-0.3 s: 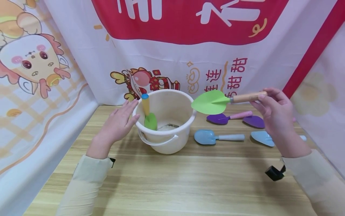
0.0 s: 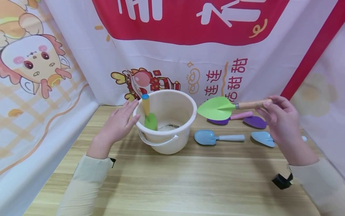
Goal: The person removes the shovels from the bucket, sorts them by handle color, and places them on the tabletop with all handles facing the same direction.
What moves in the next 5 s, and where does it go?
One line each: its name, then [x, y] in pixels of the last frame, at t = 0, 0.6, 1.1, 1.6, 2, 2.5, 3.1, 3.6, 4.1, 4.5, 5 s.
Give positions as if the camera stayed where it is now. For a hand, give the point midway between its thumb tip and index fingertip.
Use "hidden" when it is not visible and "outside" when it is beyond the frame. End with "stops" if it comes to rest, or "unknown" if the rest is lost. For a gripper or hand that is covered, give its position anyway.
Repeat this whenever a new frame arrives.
green shovel with wooden handle: [230, 107] [229, 123] [227, 135] [225, 148] [222, 158] [221, 161] [220, 163] stops
right hand: [263, 99] [260, 118] [255, 129] [251, 141] [247, 149] [245, 154] [245, 158] [243, 161] [242, 160] [243, 158] [247, 140]

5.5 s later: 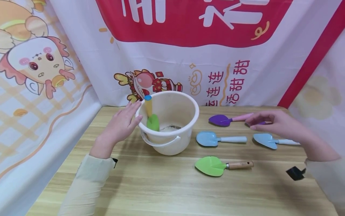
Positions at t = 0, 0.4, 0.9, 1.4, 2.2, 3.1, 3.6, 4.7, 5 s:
green shovel with yellow handle: [151, 115] [151, 115] [151, 115] [151, 115] [151, 115] [151, 115] [151, 114] [158, 112] [160, 109]
right hand: [246, 126] [232, 113] [212, 107] [190, 105] [167, 105] [148, 100] [144, 101] [153, 96] [154, 94]

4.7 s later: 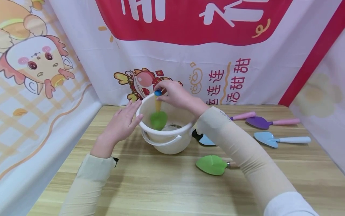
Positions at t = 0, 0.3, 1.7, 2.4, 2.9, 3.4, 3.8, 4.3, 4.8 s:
green shovel with yellow handle: [158, 111] [160, 109] [177, 101] [183, 93] [191, 90] [209, 88] [225, 88] [240, 94] hidden
right hand: [153, 95] [154, 93] [176, 80] [192, 72] [210, 67] [234, 65] [257, 68] [275, 78] unknown

